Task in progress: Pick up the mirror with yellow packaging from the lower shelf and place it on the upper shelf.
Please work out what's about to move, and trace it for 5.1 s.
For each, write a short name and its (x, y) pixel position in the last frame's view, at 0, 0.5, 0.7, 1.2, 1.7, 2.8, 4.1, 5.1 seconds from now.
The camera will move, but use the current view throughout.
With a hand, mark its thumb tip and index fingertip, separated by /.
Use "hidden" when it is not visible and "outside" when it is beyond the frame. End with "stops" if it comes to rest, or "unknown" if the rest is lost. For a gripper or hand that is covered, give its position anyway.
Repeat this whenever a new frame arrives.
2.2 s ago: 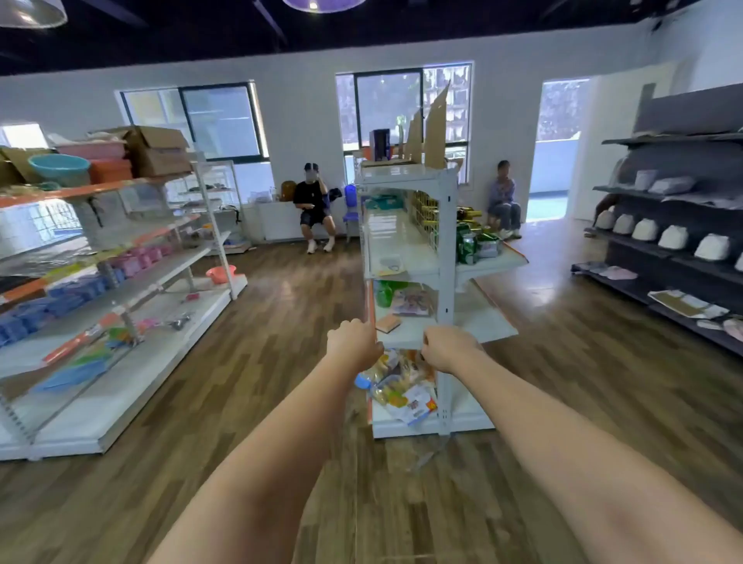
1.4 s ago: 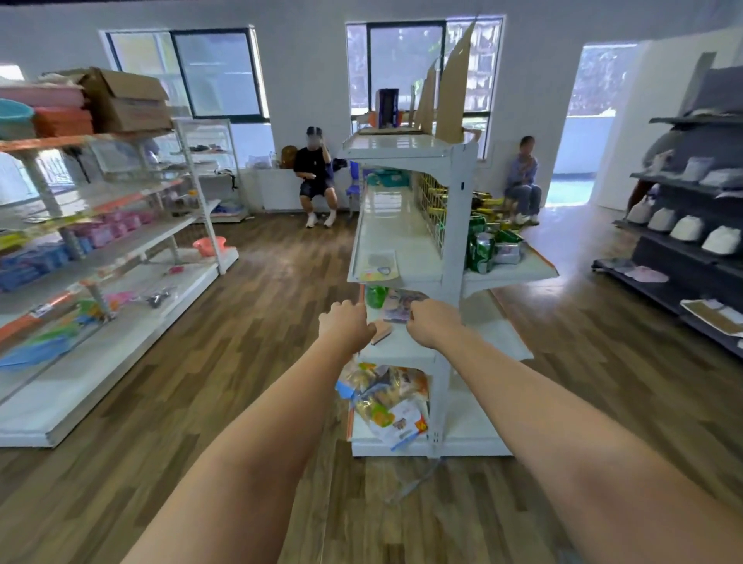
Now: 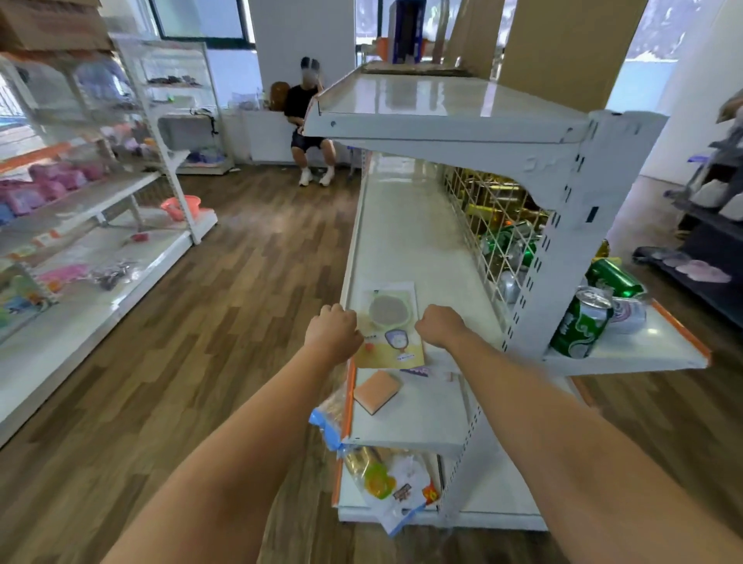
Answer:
hand mirror in yellow and white packaging: (389, 326) (388, 324) (386, 322) (389, 311) (353, 324) (139, 320) (182, 206) (290, 165)
left hand: (357, 326)/(349, 317) (357, 323)/(350, 315) (362, 326)/(353, 315) (356, 319)/(349, 310) (298, 349)/(292, 334) (66, 339)/(60, 338) (144, 208)/(141, 209) (267, 169)/(268, 170)
right hand: (425, 322)/(428, 323) (411, 311)/(410, 315) (408, 311)/(410, 313) (410, 303)/(410, 306) (371, 319)/(370, 320) (161, 308)/(161, 309) (196, 200)/(200, 201) (301, 165)/(306, 168)

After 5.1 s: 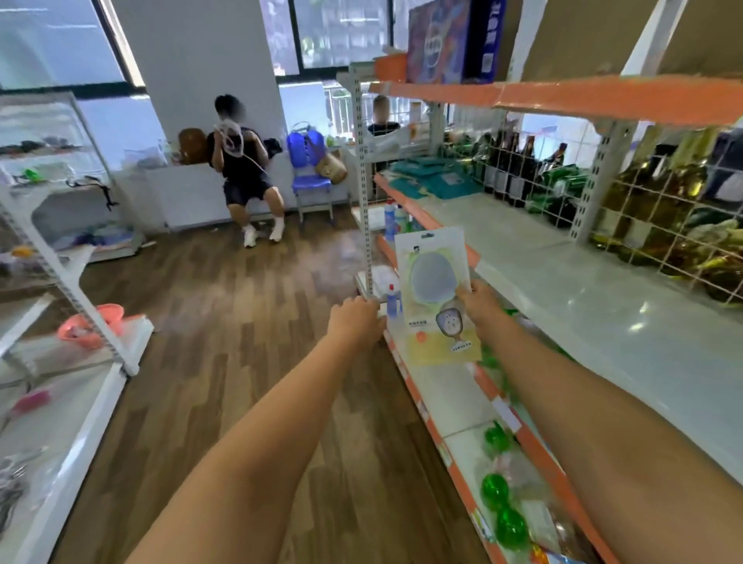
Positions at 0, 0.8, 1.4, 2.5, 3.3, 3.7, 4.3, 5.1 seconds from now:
hand mirror in yellow and white packaging: (438, 297) (506, 268) (539, 258) (577, 257) (559, 265) (538, 269) (538, 277) (538, 277)
left hand: (381, 311)/(370, 306) (447, 259)/(444, 254) (482, 249)/(482, 243) (558, 225)/(554, 232) (545, 234)/(542, 243) (531, 239)/(528, 244) (528, 247)/(528, 245) (530, 242)/(538, 239)
right hand: (454, 290)/(453, 289) (521, 264)/(528, 265) (552, 250)/(560, 254) (591, 253)/(596, 261) (596, 260)/(593, 264) (605, 268)/(605, 271) (598, 274)/(598, 274) (570, 254)/(576, 258)

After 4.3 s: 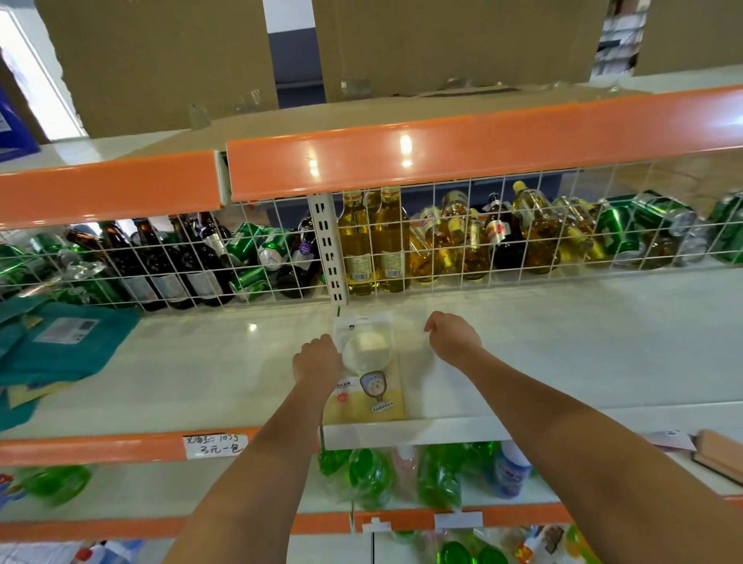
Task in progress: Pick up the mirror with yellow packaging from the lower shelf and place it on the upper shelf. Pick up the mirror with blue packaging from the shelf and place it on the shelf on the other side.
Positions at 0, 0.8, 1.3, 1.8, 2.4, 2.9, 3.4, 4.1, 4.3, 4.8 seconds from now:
left hand: (333, 350)/(324, 347) (340, 347)/(334, 334) (297, 355)/(289, 343) (230, 400)/(206, 398) (62, 502)/(34, 517) outside outside outside outside outside
right hand: (441, 329)/(429, 326) (400, 329)/(398, 326) (348, 332)/(347, 320) (283, 372)/(283, 363) (151, 432)/(157, 420) (35, 459)/(47, 444) outside/(20, 378) (4, 325)/(24, 325) (3, 316)/(26, 317) (18, 313)/(46, 310)

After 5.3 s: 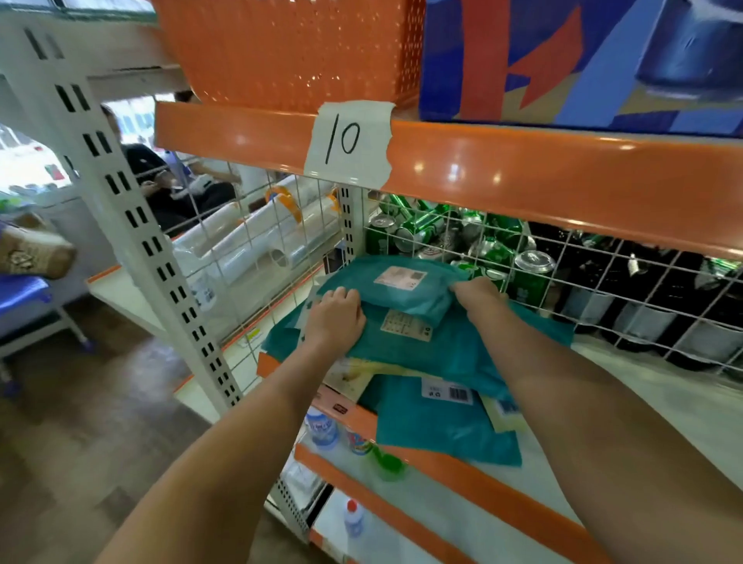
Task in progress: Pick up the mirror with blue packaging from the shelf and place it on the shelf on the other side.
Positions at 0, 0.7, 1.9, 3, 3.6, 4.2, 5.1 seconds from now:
mirror in teal-blue cartoon pouch: (397, 285) (406, 299) (401, 294) (451, 326) (559, 465) outside outside
left hand: (362, 300)/(355, 298) (360, 304)/(352, 300) (340, 297)/(336, 300) (371, 322)/(366, 320) (441, 418)/(431, 408) outside outside
right hand: (450, 287)/(466, 295) (457, 309)/(484, 318) (408, 273)/(443, 264) (482, 327)/(487, 328) (615, 471)/(610, 466) outside outside

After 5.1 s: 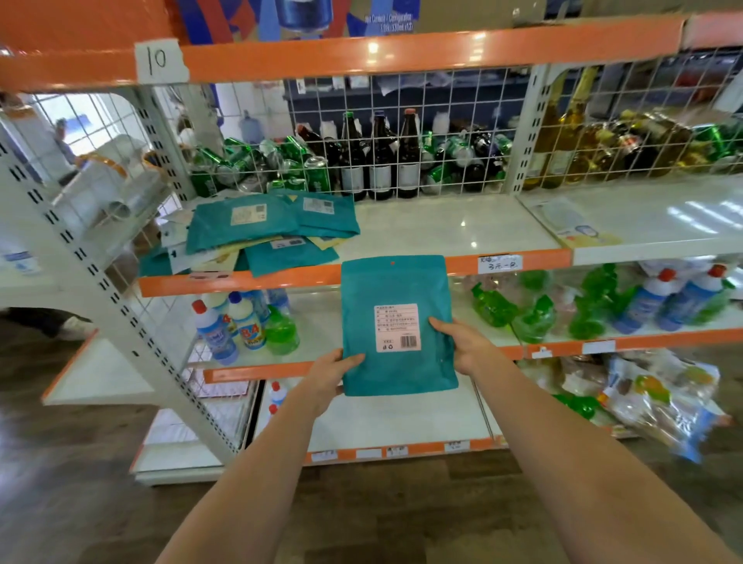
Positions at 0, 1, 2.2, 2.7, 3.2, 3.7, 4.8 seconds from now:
mirror in teal-blue cartoon pouch: (397, 326) (407, 345) (519, 357) (673, 402) outside outside outside
left hand: (365, 356)/(364, 352) (390, 365)/(385, 359) (446, 347)/(432, 339) (579, 368)/(563, 364) outside outside outside
right hand: (423, 322)/(421, 319) (390, 342)/(395, 349) (560, 351)/(555, 361) (738, 407)/(725, 417) outside outside outside

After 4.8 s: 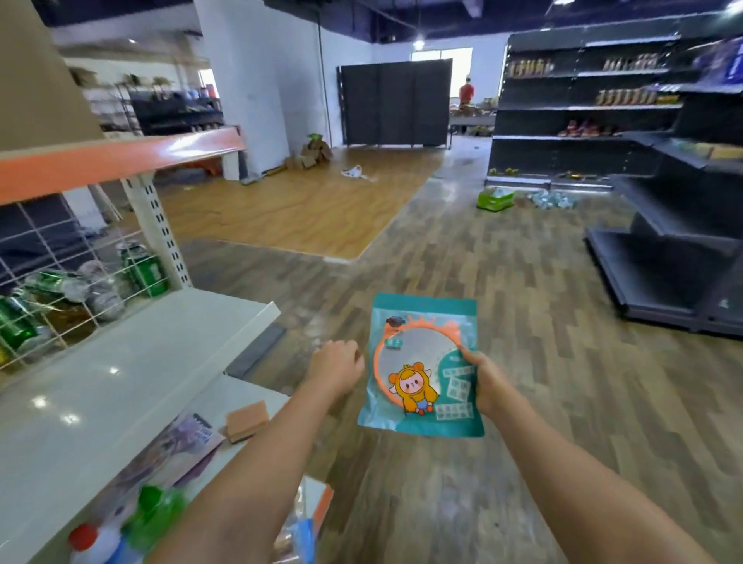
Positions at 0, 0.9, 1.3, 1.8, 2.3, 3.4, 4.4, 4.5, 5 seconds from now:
mirror in teal-blue cartoon pouch: (423, 365) (335, 277) (280, 264) (227, 288) (205, 304) (206, 326) stops
left hand: (358, 353)/(352, 357) (291, 266)/(289, 273) (240, 261)/(239, 269) (192, 282)/(198, 297) (178, 305)/(182, 308) (171, 326)/(157, 342) (147, 341)/(128, 346) (146, 344)/(127, 350) (137, 359)/(110, 371)
right hand: (450, 350)/(449, 361) (352, 259)/(353, 267) (298, 241)/(301, 247) (242, 261)/(246, 270) (229, 276)/(225, 280) (246, 296)/(244, 303) (198, 303)/(185, 301) (197, 305)/(183, 303) (172, 323)/(157, 326)

